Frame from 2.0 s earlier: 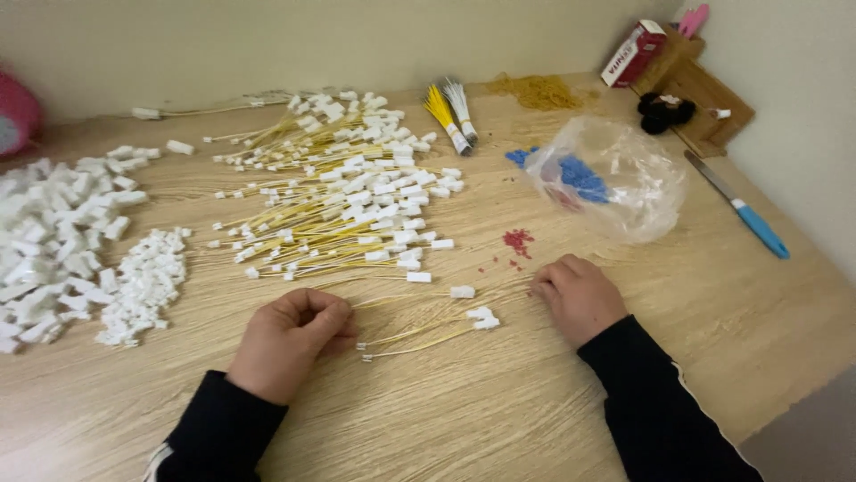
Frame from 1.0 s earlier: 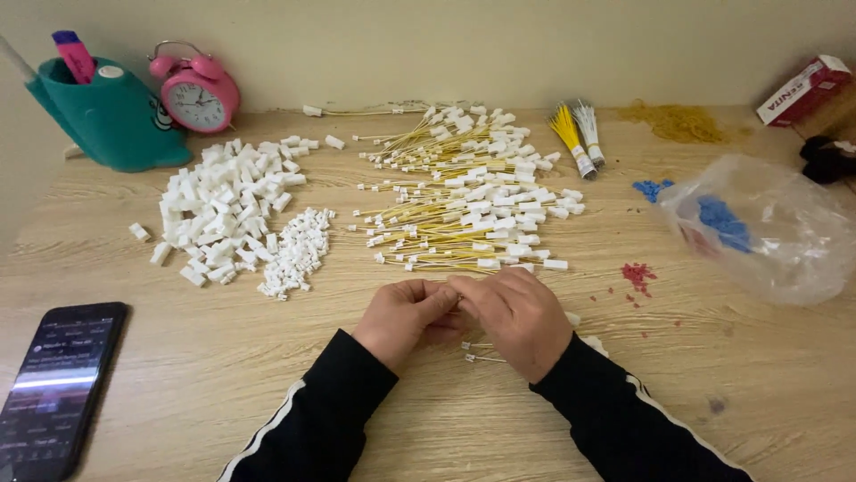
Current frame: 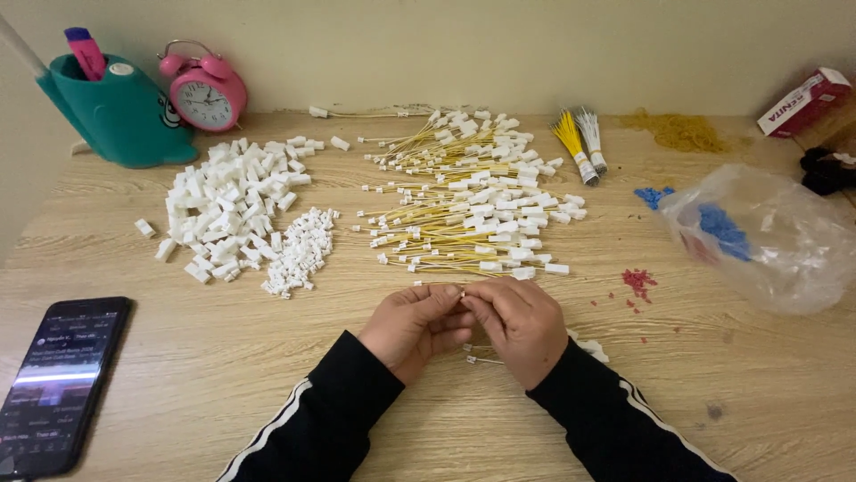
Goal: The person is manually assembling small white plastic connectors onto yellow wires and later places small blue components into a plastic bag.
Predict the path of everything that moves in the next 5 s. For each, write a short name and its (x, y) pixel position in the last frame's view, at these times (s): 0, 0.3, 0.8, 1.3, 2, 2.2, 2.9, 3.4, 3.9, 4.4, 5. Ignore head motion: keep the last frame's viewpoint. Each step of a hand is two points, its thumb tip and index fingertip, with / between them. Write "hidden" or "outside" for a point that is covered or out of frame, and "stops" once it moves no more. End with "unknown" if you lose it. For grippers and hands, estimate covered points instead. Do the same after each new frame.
yellow wire with white connectors: (465, 296) (464, 295) (467, 295) (468, 298) (469, 302) (470, 300) (472, 301) (544, 359) stops
yellow wire with white connectors: (466, 279) (466, 279) (466, 279) (466, 279) (466, 279) (466, 279) (466, 279) (466, 279) (473, 272) (467, 270) (500, 279)
left hand: (459, 287)/(463, 299) (457, 287)/(463, 299) (458, 287)/(463, 299) (460, 289)/(463, 299) (461, 294)/(465, 303) (461, 292)/(467, 302) (463, 293)/(468, 302) (442, 278)/(444, 264) (438, 284)/(441, 263) (427, 270)/(428, 258) (444, 286)/(450, 277)
right hand: (467, 295)/(463, 290) (467, 296)/(460, 291) (472, 297)/(468, 289) (471, 298)/(467, 295) (470, 300)/(466, 293) (475, 298)/(468, 291) (474, 300)/(468, 291) (502, 303)/(493, 294) (489, 258)/(492, 252) (505, 284)/(516, 281) (581, 272)/(581, 271)

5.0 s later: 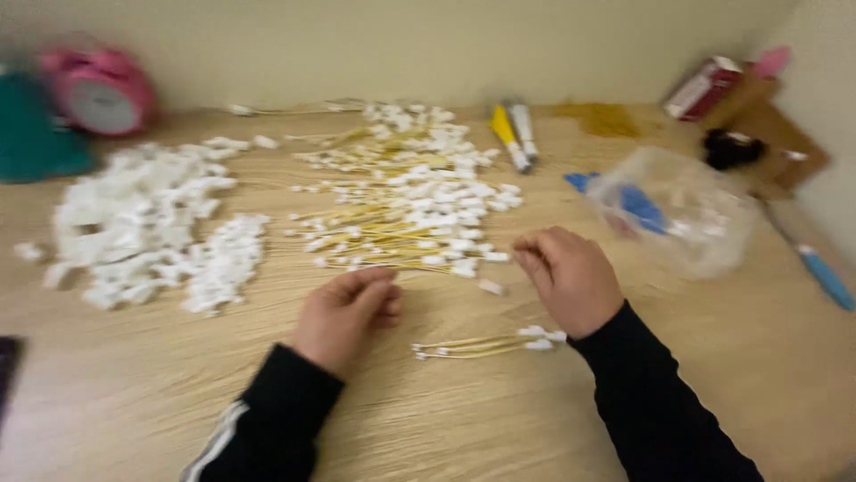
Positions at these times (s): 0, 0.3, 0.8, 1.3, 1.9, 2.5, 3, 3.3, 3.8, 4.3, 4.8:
yellow wire with white connectors: (441, 272) (447, 274) (447, 275) (447, 275) (446, 276) (431, 279) (401, 283) (401, 288) stops
right hand: (517, 257)/(517, 256) (548, 290)/(545, 282) (531, 286)/(535, 286) (528, 287)/(526, 282) (524, 290)/(527, 285) (456, 292)/(448, 282) (413, 289)/(404, 286) (415, 284)/(406, 285) (408, 288)/(399, 281) (408, 291)/(393, 268) (402, 290)/(396, 286)

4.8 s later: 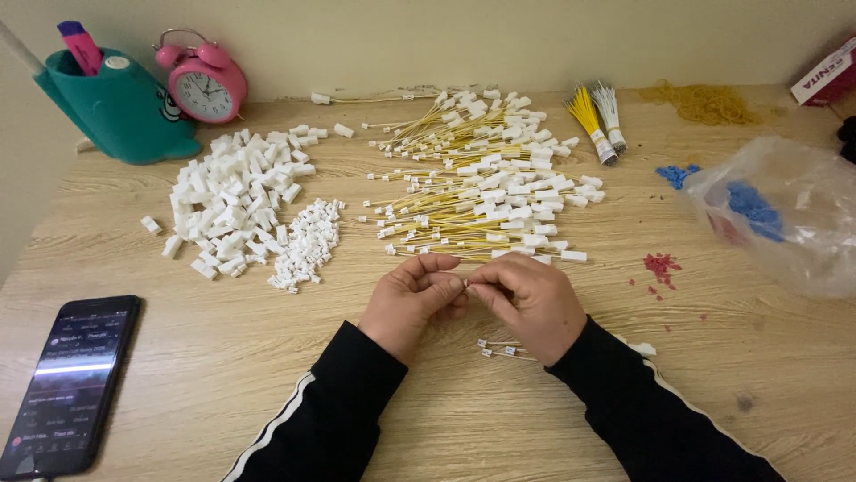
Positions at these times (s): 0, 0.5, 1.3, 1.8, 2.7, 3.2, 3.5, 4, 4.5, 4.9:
yellow wire with white connectors: (471, 283) (472, 284) (478, 294) (529, 309) (536, 340) stops
yellow wire with white connectors: hidden hidden hidden hidden (460, 253) (460, 253) (459, 251) (499, 272) (507, 277) (522, 290)
left hand: (462, 284)/(456, 264) (461, 284)/(456, 265) (469, 294)/(467, 267) (464, 284)/(466, 261) (455, 276)/(458, 253) (450, 284)/(455, 260) (446, 290)/(452, 262) (455, 277)/(464, 260) (456, 278)/(463, 272) (458, 286)/(463, 274)
right hand: (473, 283)/(468, 279) (477, 281)/(464, 274) (481, 294)/(472, 283) (497, 311)/(490, 304) (502, 239)/(507, 232) (487, 237)/(489, 231) (477, 230)/(478, 229) (524, 264)/(521, 262) (527, 277)/(526, 275) (663, 278)/(661, 264)

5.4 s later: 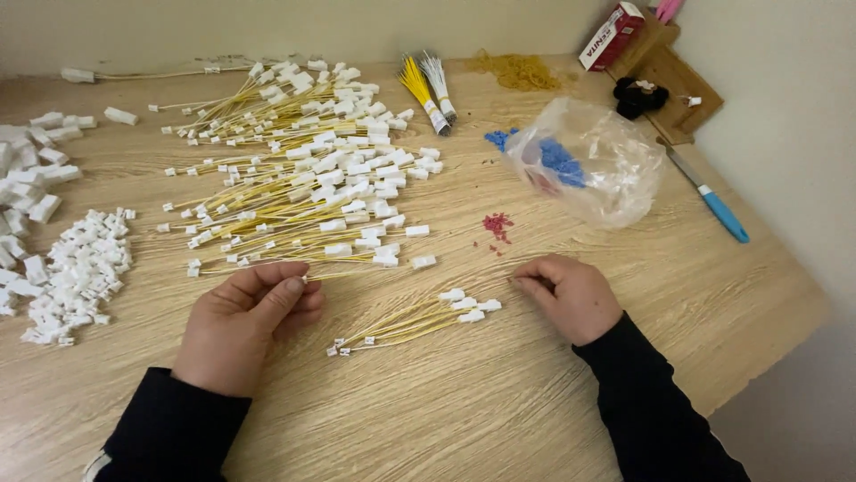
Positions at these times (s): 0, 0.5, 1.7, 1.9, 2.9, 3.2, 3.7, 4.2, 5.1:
yellow wire with white connectors: (368, 272) (373, 275) (332, 276) (326, 274) (312, 277) (310, 289) (324, 294) (386, 302) (399, 317)
left hand: (296, 286)/(303, 274) (304, 288)/(310, 275) (311, 284)/(317, 272) (310, 281)/(311, 268) (301, 282)/(294, 263) (306, 287)/(297, 261) (314, 295)/(305, 265) (276, 269)/(273, 248) (272, 274)/(271, 245)
right hand: (515, 281)/(513, 279) (513, 279)/(514, 284) (332, 290)/(327, 275) (330, 283)/(322, 269) (314, 285)/(305, 277) (311, 282)/(291, 280) (321, 287)/(303, 285) (356, 288)/(344, 290) (336, 252)/(332, 242)

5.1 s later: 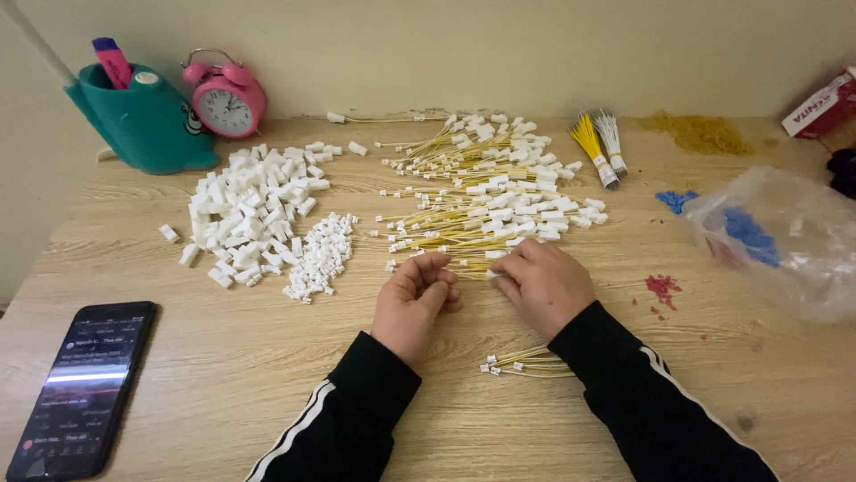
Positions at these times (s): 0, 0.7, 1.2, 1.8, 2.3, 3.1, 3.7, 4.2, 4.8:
yellow wire with white connectors: (472, 272) (517, 280) (524, 291) (517, 310) (517, 305) (519, 298) (493, 294) (487, 292) (484, 296)
left hand: (445, 285)/(448, 261) (449, 272)/(451, 259) (460, 288)/(462, 278) (462, 296)/(469, 295) (461, 293)/(465, 290) (470, 295)/(473, 292) (473, 293)/(477, 288) (475, 292)/(471, 275) (472, 294)/(471, 275)
right hand: (498, 279)/(495, 269) (586, 299)/(584, 284) (597, 310)/(592, 296) (658, 277)/(644, 269) (635, 302)/(634, 297) (559, 303)/(555, 301) (495, 298)/(490, 292) (494, 294)/(476, 270) (492, 295)/(473, 269)

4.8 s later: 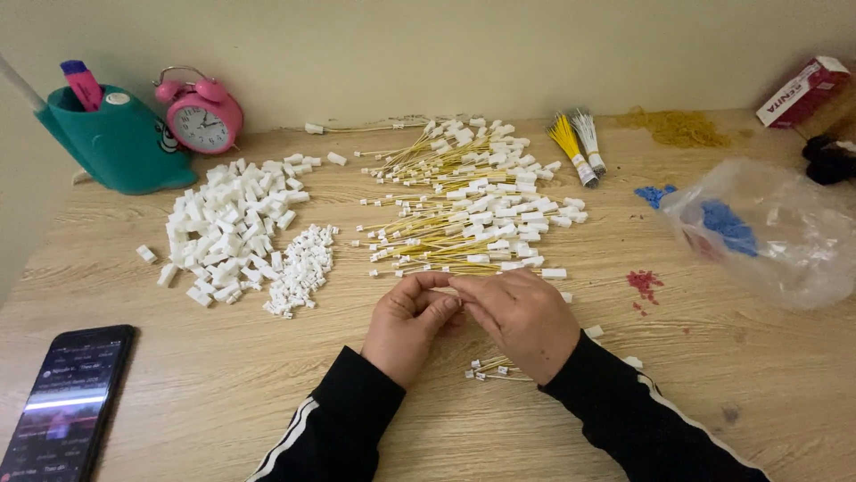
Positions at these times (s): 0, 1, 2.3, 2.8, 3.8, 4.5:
yellow wire with white connectors: (467, 301) (467, 301) (480, 308) (487, 308) (525, 358) (525, 358)
left hand: (454, 300)/(453, 281) (454, 300)/(450, 278) (449, 299)/(444, 277) (455, 301)/(449, 275) (435, 302)/(439, 271) (437, 301)/(437, 283)
right hand: (471, 300)/(450, 275) (467, 301)/(452, 274) (466, 304)/(460, 305) (470, 308)/(461, 303) (520, 280)/(519, 270) (524, 292)/(530, 279)

